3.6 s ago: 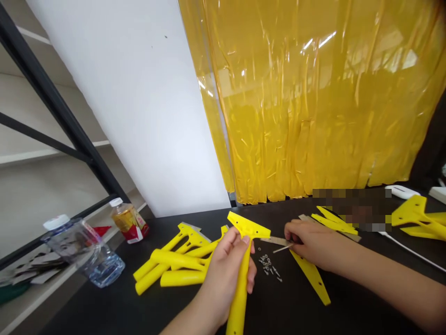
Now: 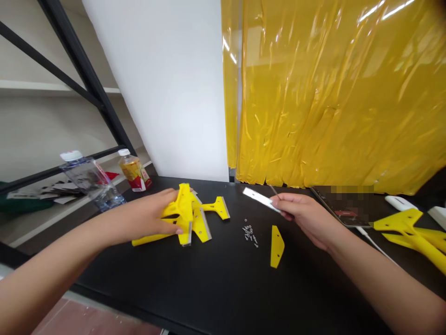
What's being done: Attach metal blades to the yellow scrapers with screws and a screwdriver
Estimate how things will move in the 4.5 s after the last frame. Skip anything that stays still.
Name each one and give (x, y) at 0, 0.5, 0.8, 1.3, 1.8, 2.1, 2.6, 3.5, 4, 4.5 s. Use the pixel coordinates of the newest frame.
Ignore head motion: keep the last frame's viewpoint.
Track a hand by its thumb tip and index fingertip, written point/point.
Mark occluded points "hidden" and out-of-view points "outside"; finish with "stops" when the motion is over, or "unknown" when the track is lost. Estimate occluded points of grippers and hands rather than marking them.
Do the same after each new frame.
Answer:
yellow scraper handle: (167, 221) (219, 221) (225, 238) (222, 239) (215, 236) (208, 222) (216, 247) stops
metal blade: (262, 199) (266, 200) (255, 209) (252, 211) (241, 204) (227, 188) (249, 222) (249, 223) (249, 221) (251, 228)
yellow clamp plate: (277, 246) (277, 246) (277, 246) (277, 246) (277, 246) (289, 246) (259, 228) (275, 236) (249, 206) (251, 215)
small screwdriver: (279, 197) (272, 201) (272, 214) (268, 216) (280, 219) (276, 231) (281, 205) hidden hidden (265, 213)
assembled yellow scraper: (170, 215) (160, 224) stops
left hand: (181, 226)/(190, 199) (246, 198)/(238, 214) (253, 214)/(252, 222) (250, 214)/(249, 227) (240, 202)/(236, 218) (228, 188)/(227, 200) (250, 216)/(244, 231) (251, 218)/(242, 235) (251, 216)/(244, 232) (250, 217)/(246, 230)
right hand: (273, 203)/(270, 209) (267, 204)/(272, 213) (259, 213)/(260, 216) (257, 217)/(261, 220) (270, 221)/(285, 230) (277, 235)/(286, 237) (259, 213)/(264, 221) (262, 213)/(274, 225) (255, 214)/(258, 210) (254, 217)/(253, 218)

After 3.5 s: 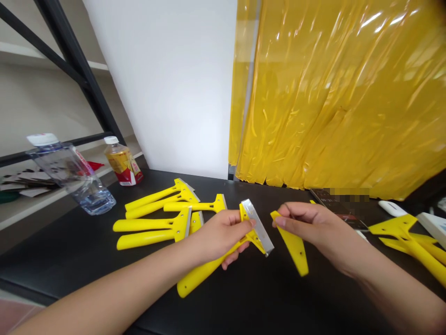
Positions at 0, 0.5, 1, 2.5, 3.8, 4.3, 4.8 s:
yellow scraper handle: (220, 256) (222, 254) (222, 254) (226, 248) (223, 256) (222, 257) (220, 253)
yellow clamp plate: (293, 243) (259, 208) (260, 218) (275, 214) hidden hidden (281, 242)
small screwdriver: hidden hidden (275, 216) (283, 211) (278, 226) stops
left hand: (260, 220)/(250, 239) (259, 219)/(251, 236) (259, 219)/(253, 234) (258, 221)/(257, 228) (268, 229)/(256, 244) (267, 229)/(252, 244) (259, 222)/(250, 240)
right hand: (275, 216)/(285, 229) (264, 217)/(265, 212) (263, 219)/(261, 220) (281, 214)/(286, 222) (260, 228)/(271, 238) (265, 223)/(270, 234) (276, 238)/(283, 238)

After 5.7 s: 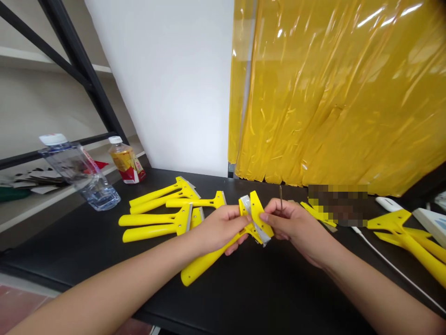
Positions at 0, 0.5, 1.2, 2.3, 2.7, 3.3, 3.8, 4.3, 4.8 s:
yellow clamp plate: (260, 215) (255, 222) (254, 220) (252, 219) (254, 221) (254, 219) (254, 220) (253, 220) (250, 215)
small screwdriver: (282, 205) (273, 212) (270, 210) (266, 212) (265, 210) (268, 209) (267, 210) (266, 211) (273, 204)
left hand: (255, 217)/(248, 232) (257, 219)/(251, 230) (258, 224)/(251, 230) (258, 215)/(250, 228) (258, 221)/(251, 230) (258, 218)/(252, 229) (257, 218)/(250, 230) (261, 224)/(251, 232) (256, 220)/(246, 231)
right hand: (259, 216)/(267, 222) (253, 223)/(265, 226) (258, 216)/(264, 225) (256, 215)/(261, 223) (256, 217)/(262, 223) (259, 214)/(263, 223) (259, 216)/(263, 223) (257, 217)/(262, 224) (262, 210)/(267, 220)

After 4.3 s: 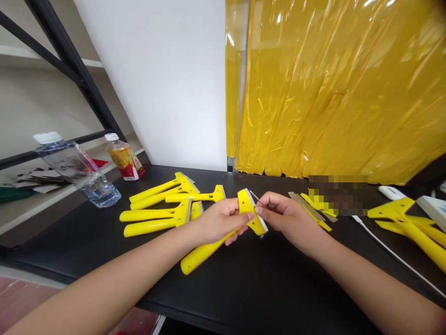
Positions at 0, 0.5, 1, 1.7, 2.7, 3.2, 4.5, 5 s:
yellow scraper handle: (220, 236) (217, 234) (222, 213) (221, 226) (218, 227) (220, 227) (219, 224) (215, 216)
metal blade: (257, 210) (255, 204) (260, 186) (245, 186) (242, 185) (244, 185) (242, 184) (230, 176)
yellow clamp plate: (251, 212) (248, 207) (246, 202) (243, 195) (242, 193) (242, 195) (240, 191) (230, 183)
small screwdriver: (263, 203) (270, 195) (278, 193) (286, 198) (284, 200) (283, 201) (290, 201) (286, 197)
left hand: (258, 216)/(248, 224) (253, 212)/(243, 223) (252, 206)/(243, 193) (251, 196)/(246, 212) (249, 195)/(240, 212) (251, 197)/(242, 214) (245, 193)/(238, 209) (237, 185)/(231, 199)
right hand: (254, 209)/(260, 215) (259, 202)/(265, 212) (262, 201)/(272, 214) (265, 197)/(262, 207) (253, 209)/(256, 212) (266, 198)/(263, 205) (268, 195)/(263, 207) (280, 201)/(280, 194)

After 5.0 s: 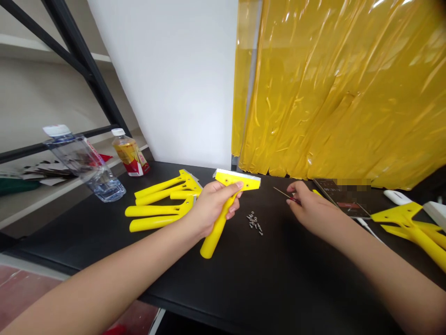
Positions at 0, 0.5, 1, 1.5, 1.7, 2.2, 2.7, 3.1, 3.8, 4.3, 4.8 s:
yellow scraper handle: (222, 214) (222, 214) (222, 214) (222, 214) (222, 215) (222, 216) (222, 221) (227, 233) (226, 233) (227, 231) (223, 225)
metal blade: (238, 174) (239, 174) (239, 174) (240, 175) (241, 175) (241, 176) (241, 181) (249, 195) (250, 197) (252, 196) (243, 186)
yellow clamp plate: (238, 181) (238, 181) (238, 182) (239, 183) (239, 182) (240, 183) (240, 188) (248, 202) (249, 203) (250, 203) (241, 193)
small screwdriver: (291, 197) (286, 197) (280, 202) (283, 200) (285, 199) (284, 199) (294, 196) (294, 196) (291, 201) (291, 202) (284, 200)
small silver screw: hidden hidden hidden hidden (263, 221) (266, 224) (268, 216) (258, 204) (257, 208) (257, 209) (248, 199)
left hand: (245, 183)/(238, 197) (246, 183)/(238, 198) (247, 184)/(237, 197) (247, 184)/(238, 198) (248, 185)/(238, 198) (248, 185)/(239, 198) (248, 190)/(239, 202) (255, 204)/(249, 213) (256, 205)/(255, 211) (258, 206)/(247, 217) (249, 196)/(240, 209)
right hand: (285, 201)/(286, 194) (281, 195)/(280, 197) (270, 205)/(274, 206) (274, 203)/(277, 203) (275, 203)/(279, 203) (274, 204)/(279, 205) (285, 198)/(289, 197) (290, 197)/(293, 192) (286, 205)/(290, 199) (285, 204)/(290, 197) (287, 206)/(285, 197)

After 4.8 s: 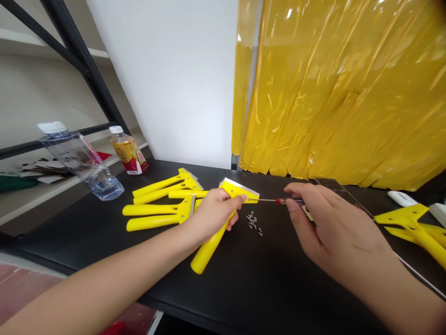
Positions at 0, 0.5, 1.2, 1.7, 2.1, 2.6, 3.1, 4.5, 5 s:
yellow scraper handle: (221, 225) (219, 222) (217, 220) (218, 220) (217, 221) (218, 221) (217, 221) (217, 221) (221, 216)
metal blade: (242, 186) (239, 182) (237, 180) (238, 181) (239, 183) (240, 183) (239, 183) (239, 182) (239, 176)
yellow clamp plate: (240, 193) (238, 189) (235, 187) (236, 187) (237, 189) (238, 189) (237, 189) (237, 189) (238, 183)
small screwdriver: (284, 201) (280, 207) (279, 204) (280, 203) (280, 203) (281, 207) (281, 205) (279, 205) (304, 192)
small silver screw: (247, 199) (245, 194) (243, 193) (244, 194) (246, 195) (247, 196) (246, 196) (246, 195) (248, 187)
left hand: (248, 196)/(239, 209) (245, 193)/(237, 209) (243, 192)/(234, 208) (243, 191)/(234, 208) (245, 194)/(234, 212) (245, 194)/(235, 212) (245, 195)/(234, 212) (245, 195)/(235, 210) (239, 189)/(240, 192)
right hand: (287, 207)/(285, 198) (277, 212)/(286, 212) (277, 210)/(284, 207) (277, 210)/(285, 208) (277, 210)/(285, 208) (278, 210)/(286, 210) (277, 211)/(285, 211) (276, 211)/(280, 209) (293, 191)/(284, 189)

